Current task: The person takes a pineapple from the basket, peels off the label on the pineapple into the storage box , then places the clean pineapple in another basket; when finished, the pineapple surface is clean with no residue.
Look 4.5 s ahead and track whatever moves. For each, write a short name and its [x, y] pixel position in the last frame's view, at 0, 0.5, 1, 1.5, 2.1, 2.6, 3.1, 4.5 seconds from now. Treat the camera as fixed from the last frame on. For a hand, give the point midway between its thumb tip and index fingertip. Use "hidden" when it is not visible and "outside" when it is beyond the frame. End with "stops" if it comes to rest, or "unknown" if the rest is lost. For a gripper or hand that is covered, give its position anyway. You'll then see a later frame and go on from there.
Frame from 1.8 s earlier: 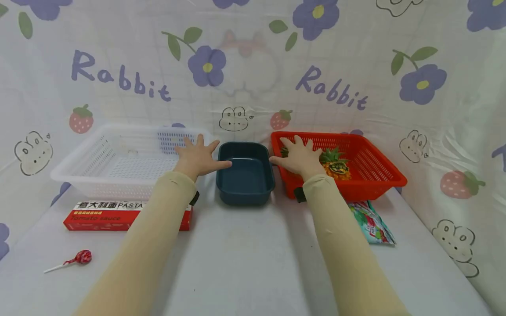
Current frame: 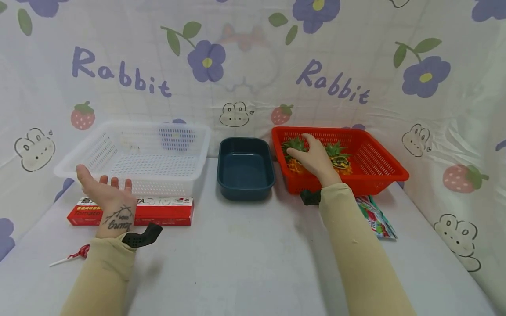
orange pineapple with green crown: [296, 158] [296, 158] [296, 158] [296, 158] [295, 158] [295, 158] [295, 159] [279, 147]
left hand: [106, 168] [125, 168] [129, 169] stops
right hand: [296, 143] [297, 144] [293, 154] [292, 159] [291, 158] [293, 161] [294, 162] [282, 148]

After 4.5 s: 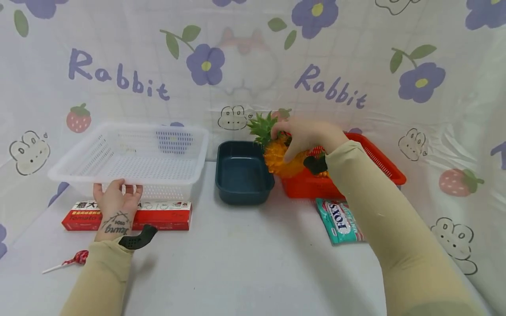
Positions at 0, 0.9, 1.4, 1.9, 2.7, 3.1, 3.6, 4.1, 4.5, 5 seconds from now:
orange pineapple with green crown: [278, 151] [247, 236] [240, 250] [241, 252] [244, 248] [245, 239] [249, 219] [250, 213] stops
left hand: [129, 172] [128, 171] [129, 171] [202, 184] [225, 233] [224, 227] [230, 210] [232, 204] stops
right hand: [281, 151] [264, 238] [260, 250] [259, 253] [271, 233] [269, 227] [272, 209] [274, 204] stops

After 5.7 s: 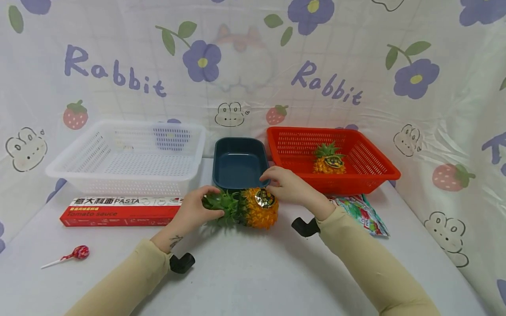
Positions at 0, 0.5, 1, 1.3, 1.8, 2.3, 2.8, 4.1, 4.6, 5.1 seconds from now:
round black and gold label: [264, 198] [265, 199] [262, 193] [252, 158] [244, 159] [247, 186] stops
left hand: [230, 199] [230, 199] [230, 200] [230, 200] [230, 200] [231, 200] [231, 200] [233, 201] [236, 201] [269, 201]
right hand: [267, 182] [267, 188] [269, 183] [261, 158] [256, 161] [254, 167] [260, 161] [347, 174] stops

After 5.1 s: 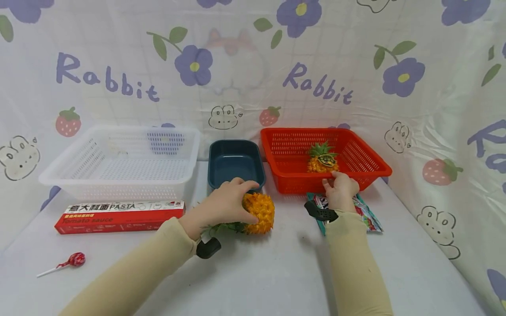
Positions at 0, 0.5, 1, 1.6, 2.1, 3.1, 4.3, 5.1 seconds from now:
orange pineapple with green crown: [247, 215] [247, 217] [247, 224] [242, 241] [238, 239] [221, 241] [213, 246] [201, 134]
left hand: [263, 201] [273, 209] [270, 221] [252, 243] [268, 226] [239, 240] [232, 248] [214, 145]

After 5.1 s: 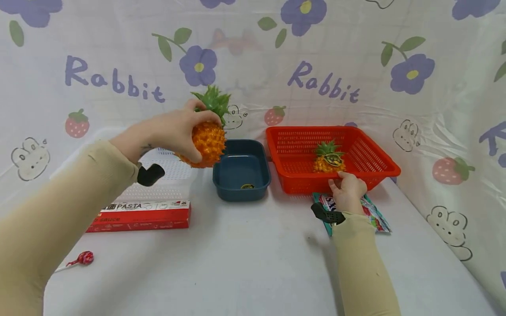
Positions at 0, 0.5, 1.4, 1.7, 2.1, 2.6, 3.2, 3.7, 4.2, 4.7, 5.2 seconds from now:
orange pineapple with green crown: [206, 134] [173, 119] [175, 166] [172, 166] stops
left hand: [219, 145] [194, 129] [196, 157] [201, 150] [173, 108] [116, 161] [123, 176] stops
right hand: [345, 172] [345, 172] [347, 173] [346, 172] [345, 172] [345, 172] [345, 172] [350, 171] [354, 132] [326, 110] [312, 131]

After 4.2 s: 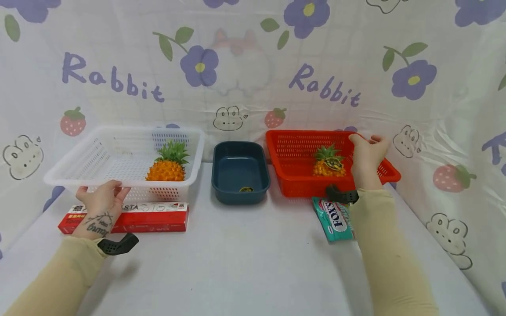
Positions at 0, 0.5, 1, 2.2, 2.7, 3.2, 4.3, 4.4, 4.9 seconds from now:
orange pineapple with green crown: [329, 163] [329, 163] [329, 163] hidden hidden hidden [259, 140] [248, 151] [239, 190]
right hand: [355, 136] [327, 114] [312, 134] unknown

